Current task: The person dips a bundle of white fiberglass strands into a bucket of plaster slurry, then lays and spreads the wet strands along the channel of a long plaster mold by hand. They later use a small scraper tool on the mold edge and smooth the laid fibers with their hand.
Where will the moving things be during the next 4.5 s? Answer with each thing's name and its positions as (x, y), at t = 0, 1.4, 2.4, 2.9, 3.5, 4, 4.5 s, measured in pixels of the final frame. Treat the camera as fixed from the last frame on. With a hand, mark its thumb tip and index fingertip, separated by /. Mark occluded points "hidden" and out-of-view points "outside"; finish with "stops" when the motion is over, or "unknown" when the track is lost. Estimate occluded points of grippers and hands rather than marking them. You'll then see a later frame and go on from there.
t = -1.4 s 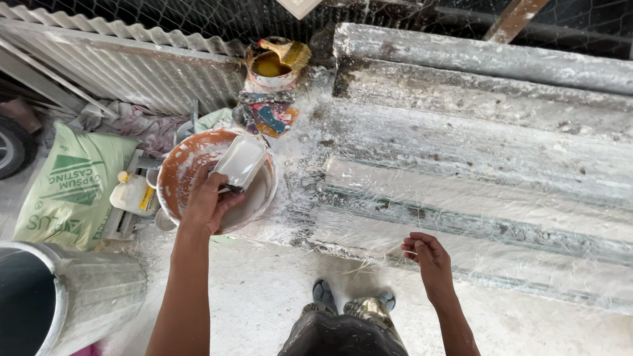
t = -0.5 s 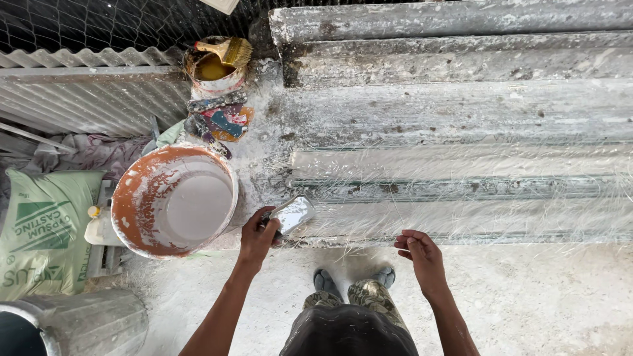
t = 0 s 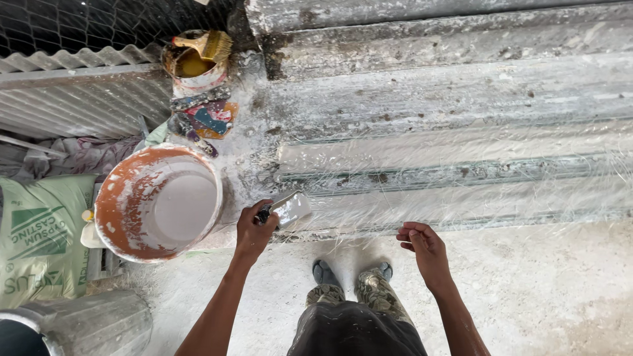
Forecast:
small gray scoop with black handle: (288, 210) outside outside outside outside outside outside
left hand: (275, 213)/(272, 201) (625, 170)/(619, 157) outside outside outside outside outside
right hand: (412, 231)/(404, 226) outside outside outside outside outside outside

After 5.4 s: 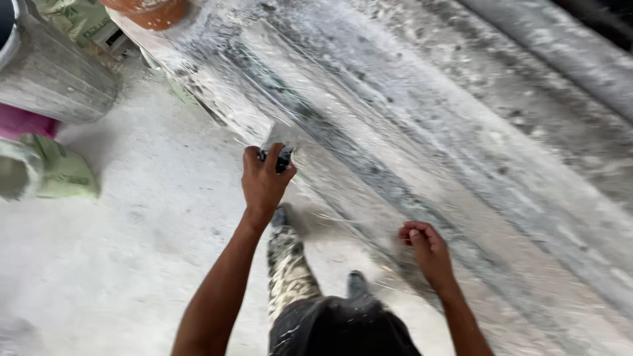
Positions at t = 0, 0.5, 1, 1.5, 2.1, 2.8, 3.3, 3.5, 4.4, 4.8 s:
small gray scoop with black handle: (281, 144) (218, 69) (201, 62) (191, 44) (184, 48) outside outside (207, 6) outside outside
left hand: (289, 166)/(279, 146) (230, 104)/(221, 78) (218, 87)/(210, 60) (206, 93)/(198, 62) (198, 98)/(189, 71) (249, 35)/(242, 6) (204, 18)/(203, 21) (204, 28)/(209, 33) (235, 80)/(212, 59) (280, 145)/(252, 122)
right hand: (413, 230)/(405, 225) (346, 167)/(340, 163) (370, 165)/(364, 160) (371, 167)/(364, 163) (340, 130)/(335, 128) (340, 108)/(338, 106) (284, 73)/(290, 46) (267, 66)/(270, 42) (295, 91)/(296, 69) (353, 140)/(349, 113)

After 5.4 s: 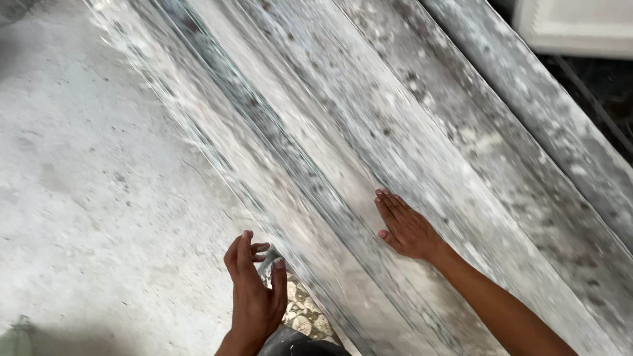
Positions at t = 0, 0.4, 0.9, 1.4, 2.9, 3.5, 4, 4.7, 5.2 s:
left hand: (279, 261)/(248, 231) outside outside outside outside outside outside (264, 296)/(229, 268) (126, 169)/(78, 136)
right hand: (378, 231)/(378, 197) (466, 338)/(465, 302) outside outside outside outside/(505, 347) (419, 299)/(431, 261) (306, 151)/(315, 114) (227, 55)/(235, 17)

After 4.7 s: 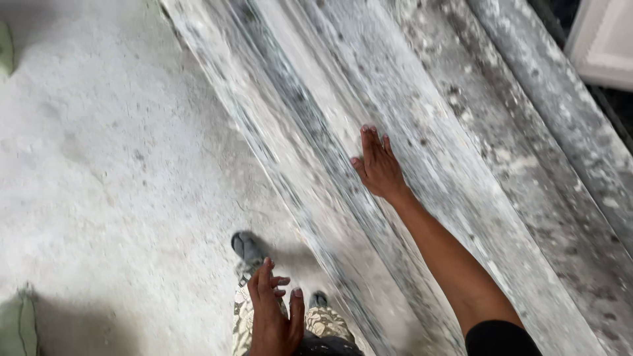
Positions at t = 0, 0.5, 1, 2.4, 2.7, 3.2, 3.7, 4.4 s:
left hand: (296, 290)/(266, 258) (182, 150)/(142, 113) (158, 64)/(123, 34) outside outside outside outside (211, 162)/(178, 128)
right hand: (347, 153)/(361, 119) (282, 51)/(295, 16) outside outside outside (178, 0)/outside outside (281, 150)/(288, 119)

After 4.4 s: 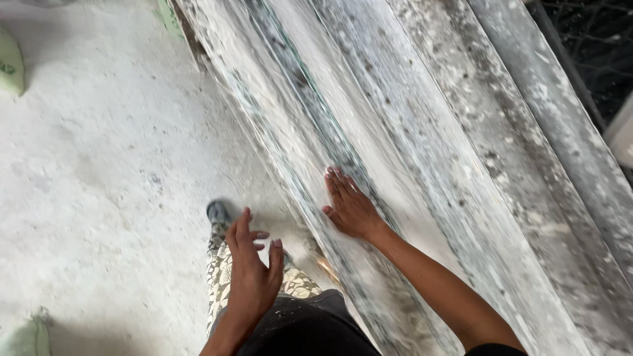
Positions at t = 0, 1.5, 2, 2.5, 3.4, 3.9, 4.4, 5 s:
left hand: (276, 241)/(246, 209) outside outside outside outside outside outside outside
right hand: (323, 206)/(330, 174) outside outside outside outside outside outside (364, 284)/(377, 253)

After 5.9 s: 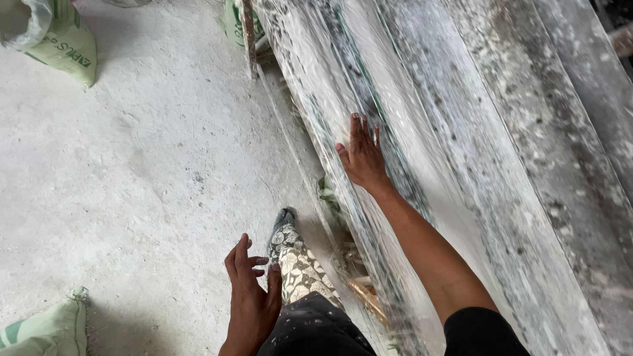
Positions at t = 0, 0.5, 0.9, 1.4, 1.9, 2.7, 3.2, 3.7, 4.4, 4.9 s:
left hand: (275, 266)/(244, 235) (251, 156)/(220, 124) (229, 81)/(209, 48) (223, 33)/outside (295, 23)/(306, 3) (297, 44)/(300, 45) (300, 23)/(321, 55) (327, 71)/(338, 105) (373, 181)/(394, 210) (388, 230)/(409, 248)
right hand: (336, 144)/(354, 114) (301, 71)/(317, 41) (288, 28)/(308, 1) (343, 22)/(327, 33) (294, 68)/(312, 46) (296, 61)/(323, 47) (329, 127)/(358, 136) (344, 156)/(368, 167) (367, 203)/(391, 217) (390, 247)/(418, 253)

